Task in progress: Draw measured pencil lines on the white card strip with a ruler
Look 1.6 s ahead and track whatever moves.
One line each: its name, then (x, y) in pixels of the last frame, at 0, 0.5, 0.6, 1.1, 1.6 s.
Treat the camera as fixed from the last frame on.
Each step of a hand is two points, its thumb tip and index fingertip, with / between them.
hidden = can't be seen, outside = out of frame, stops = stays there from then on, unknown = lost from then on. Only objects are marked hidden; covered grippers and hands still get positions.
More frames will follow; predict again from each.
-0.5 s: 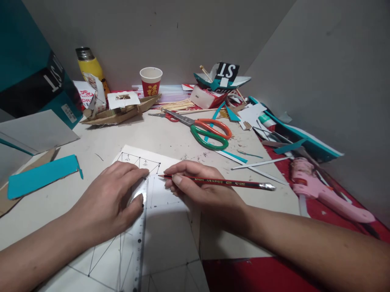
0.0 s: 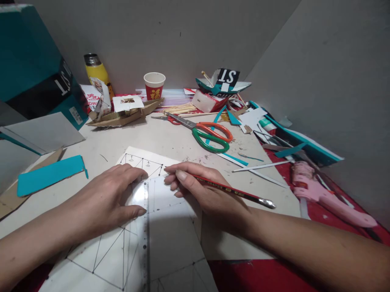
red pencil: (219, 187) (218, 193) (217, 191) (245, 191) (269, 237)
clear plastic ruler: (142, 241) (141, 244) (139, 242) (153, 192) (173, 162)
white card strip with pencil lines: (173, 234) (173, 234) (173, 234) (190, 220) (186, 235)
left hand: (140, 203)/(147, 180) (134, 195)/(141, 184) (133, 198)/(138, 187) (113, 150)/(106, 155) (132, 175)/(134, 170)
right hand: (174, 173)/(163, 174) (170, 178)/(161, 176) (171, 178)/(161, 176) (183, 172)/(176, 159) (213, 185)/(198, 164)

